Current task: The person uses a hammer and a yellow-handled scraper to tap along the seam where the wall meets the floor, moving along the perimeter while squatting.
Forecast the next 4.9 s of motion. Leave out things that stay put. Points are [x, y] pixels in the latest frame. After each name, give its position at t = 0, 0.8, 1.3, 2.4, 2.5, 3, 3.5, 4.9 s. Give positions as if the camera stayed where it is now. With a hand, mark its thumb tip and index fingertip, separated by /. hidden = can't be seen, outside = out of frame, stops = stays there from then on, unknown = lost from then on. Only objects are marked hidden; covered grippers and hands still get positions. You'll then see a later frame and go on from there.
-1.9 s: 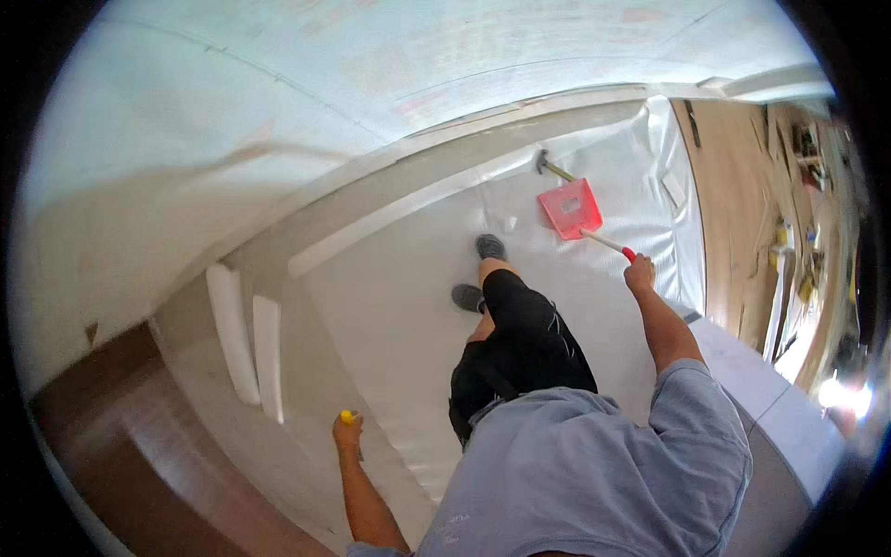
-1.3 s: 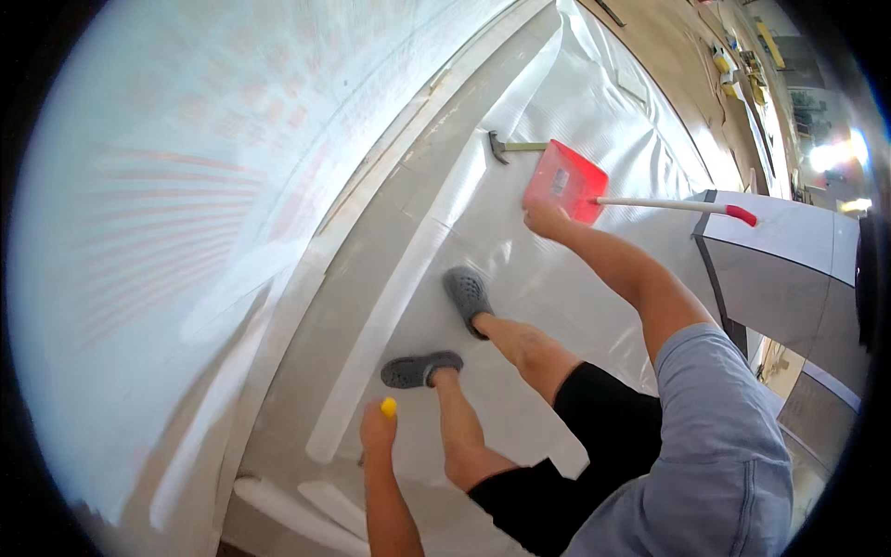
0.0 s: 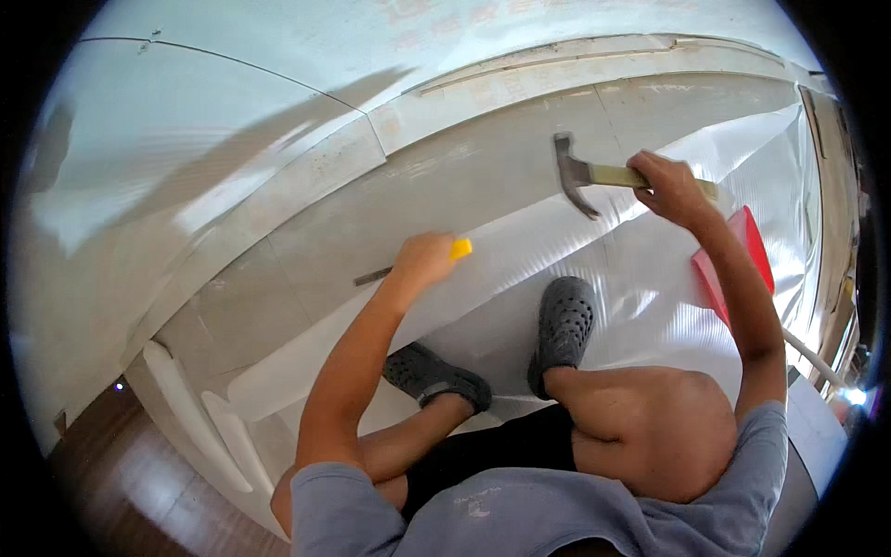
claw hammer with yellow-green handle: [620, 177] [577, 226] [577, 195] [554, 166] [588, 159] [587, 154] [568, 164] [563, 163]
yellow-handled scraper: [425, 259] [476, 148] [478, 138] [462, 129] stops
left hand: [452, 255]/[449, 245] [499, 143]/[500, 138] [496, 124]/[506, 97] [473, 125]/[473, 91] [462, 126]/[464, 94] [452, 130]/[465, 99] stops
right hand: [636, 192]/[632, 171] [568, 234]/[571, 248] [576, 195]/[566, 214] [554, 167]/[546, 188] [586, 157]/[567, 173] [582, 150]/[574, 165] [569, 158]/[566, 177] [558, 160]/[556, 180]

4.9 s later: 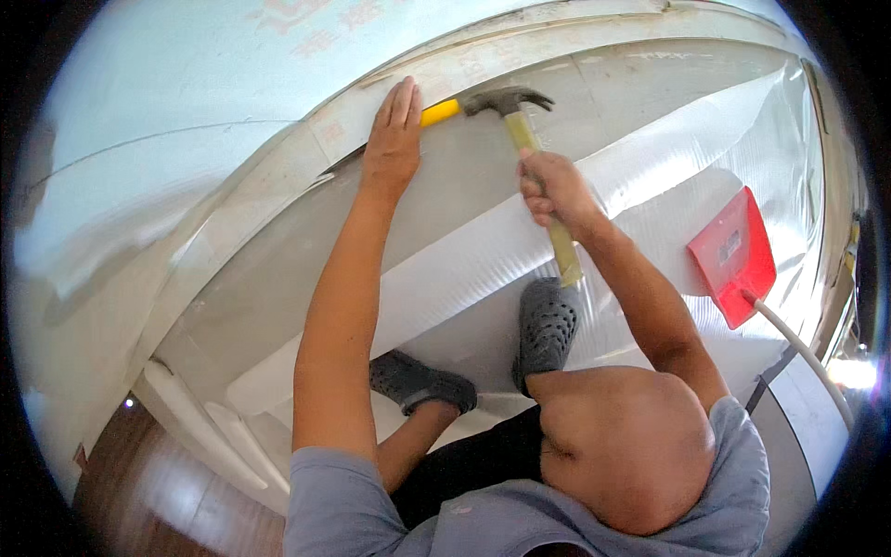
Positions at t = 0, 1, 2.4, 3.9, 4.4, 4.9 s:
claw hammer with yellow-green handle: [532, 162] [522, 167] [511, 169] [478, 189] [536, 178] [536, 185]
yellow-handled scraper: [408, 124] [409, 127] [389, 138] [356, 160] [350, 163] [355, 177]
left hand: [406, 124]/[418, 87] [414, 117]/[420, 85] [406, 125]/[414, 94] [397, 132]/[406, 99] [399, 148]/[400, 133] [409, 171]/[409, 155]
right hand: [528, 152]/[527, 175] [531, 149]/[525, 169] [510, 161]/[508, 184] [471, 178]/[478, 199] [529, 173]/[529, 194] [522, 184]/[532, 202]

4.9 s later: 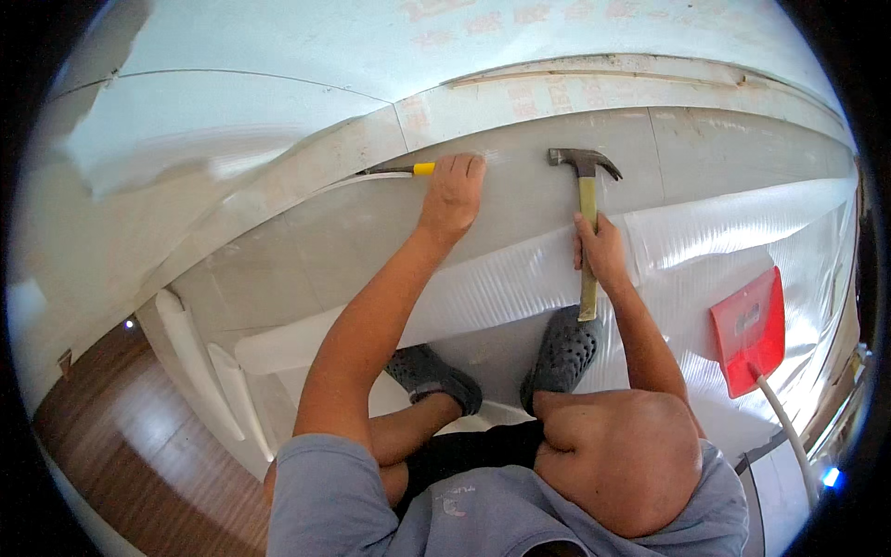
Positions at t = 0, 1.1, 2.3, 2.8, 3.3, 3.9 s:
claw hammer with yellow-green handle: [588, 217] [591, 216] [541, 198] [555, 188] [538, 191] [539, 190]
yellow-handled scraper: [425, 168] [427, 155] [427, 147] [426, 146] [419, 151] [417, 155]
left hand: [477, 176]/[480, 161] [478, 145]/[465, 142] [457, 147]/[445, 124] [455, 148]/[444, 123] [450, 150]/[439, 127] [444, 158]/[436, 128]
right hand: [576, 214]/[581, 233] [578, 212]/[582, 232] [530, 191]/[522, 209] [534, 182]/[527, 203] [521, 188]/[517, 212] [524, 194]/[514, 213]

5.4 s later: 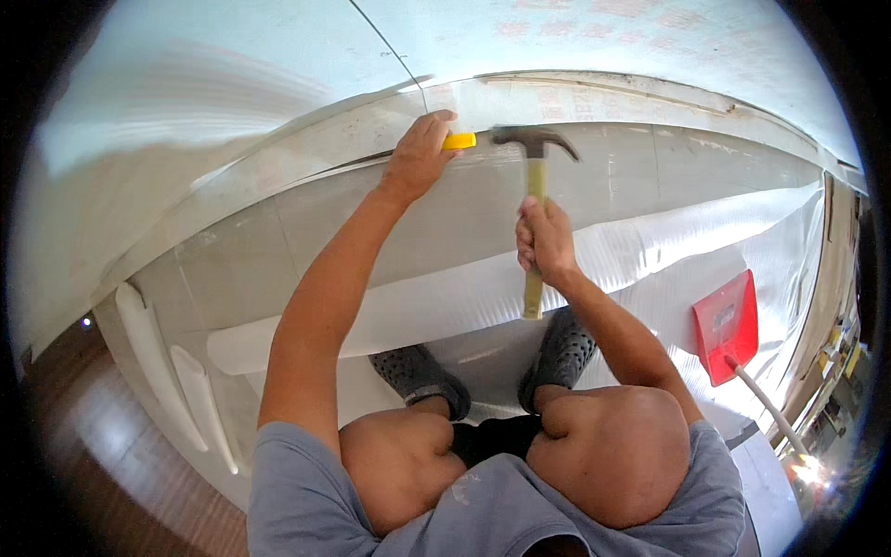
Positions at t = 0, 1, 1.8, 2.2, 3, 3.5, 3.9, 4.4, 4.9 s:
claw hammer with yellow-green handle: [535, 202] [525, 202] [535, 201] [570, 226] [551, 193] [518, 202] [559, 185] [529, 196] [524, 230]
left hand: [457, 150]/[455, 118] [456, 149]/[449, 114] [462, 147]/[455, 121] [453, 146]/[439, 126] [456, 139]/[443, 116] [454, 139]/[443, 114] [450, 142]/[442, 116] [442, 147]/[433, 120] [446, 147]/[428, 134]
right hand: [528, 198]/[525, 216] [522, 191]/[519, 213] [524, 199]/[530, 217] [556, 225]/[565, 240] [553, 182]/[536, 198] [521, 187]/[516, 208] [530, 178]/[523, 201] [523, 189]/[514, 208] [523, 223]/[511, 239]

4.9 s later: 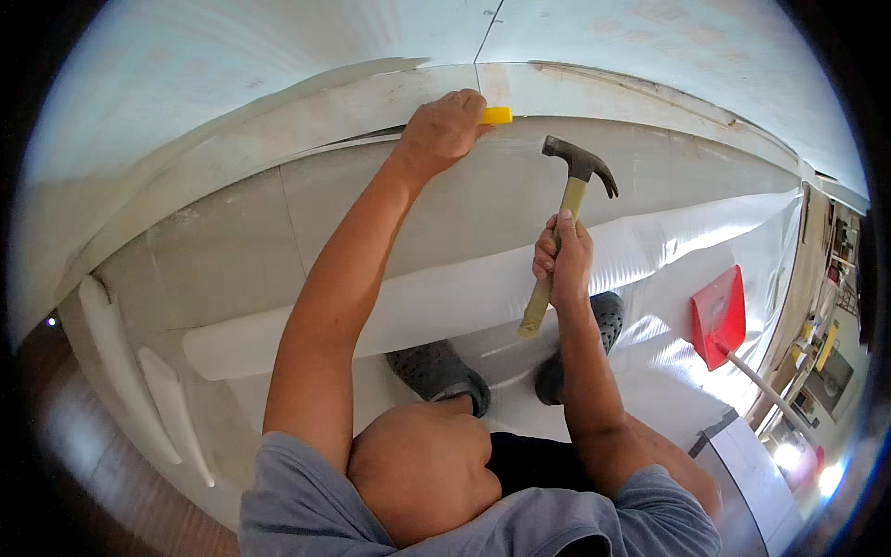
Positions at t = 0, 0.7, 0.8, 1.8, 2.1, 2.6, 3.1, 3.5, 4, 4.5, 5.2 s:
claw hammer with yellow-green handle: [567, 217] [573, 190] [572, 187] [557, 184] [565, 196] [552, 217] [550, 216] [559, 188] [548, 185] [542, 186] [521, 198]
yellow-handled scraper: [457, 120] [451, 126] [452, 121] [446, 125] [438, 127] [437, 140] [440, 116] [441, 124] [434, 126] [431, 130] [421, 132]
left hand: [490, 128]/[473, 113] [476, 134]/[475, 108] [476, 133]/[475, 106] [470, 133]/[469, 105] [472, 135]/[463, 113] [472, 150]/[458, 134] [469, 120]/[459, 105] [471, 132]/[457, 111] [459, 138]/[452, 113] [453, 138]/[450, 114] [444, 140]/[447, 115]
right hand: [567, 210]/[551, 227] [558, 184]/[543, 202] [552, 184]/[539, 203] [557, 179]/[545, 198] [562, 190]/[549, 209] [552, 215]/[534, 231] [551, 212]/[534, 230] [563, 180]/[541, 198] [545, 169]/[531, 192] [541, 172]/[528, 196] [531, 177]/[517, 198]

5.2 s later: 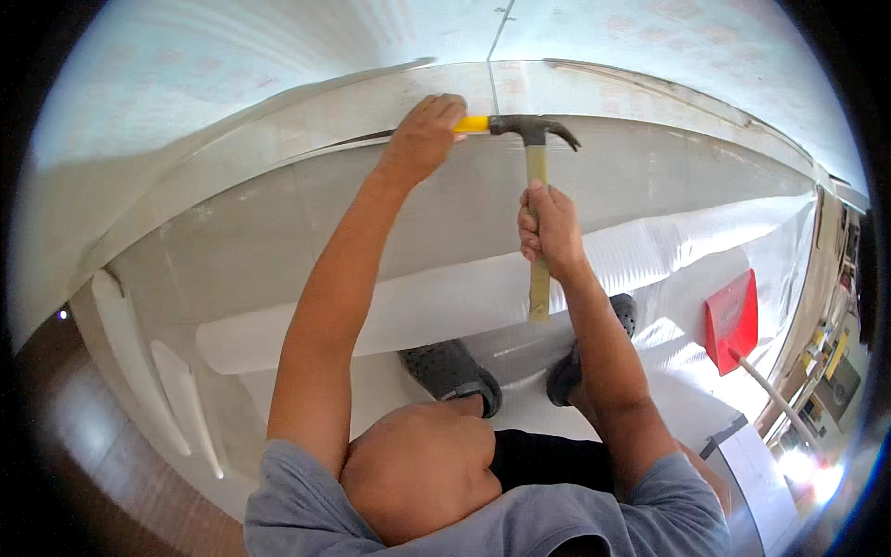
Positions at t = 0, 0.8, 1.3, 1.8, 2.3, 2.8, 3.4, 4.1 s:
claw hammer with yellow-green handle: [537, 196] [541, 211] [552, 204] [545, 210] [543, 212] [550, 204] [559, 193] [508, 196]
yellow-handled scraper: [437, 128] [432, 144] [429, 127] [434, 128] [426, 131] [438, 130] [422, 126] [408, 128]
left hand: [461, 136]/[463, 112] [463, 151]/[459, 124] [464, 133]/[454, 110] [467, 139]/[458, 115] [458, 143]/[451, 125] [474, 141]/[466, 121] [452, 132]/[446, 111] [438, 134]/[437, 107]
right hand: [548, 176]/[534, 197] [543, 198]/[529, 219] [552, 196]/[537, 214] [545, 201]/[529, 220] [545, 204]/[530, 222] unknown

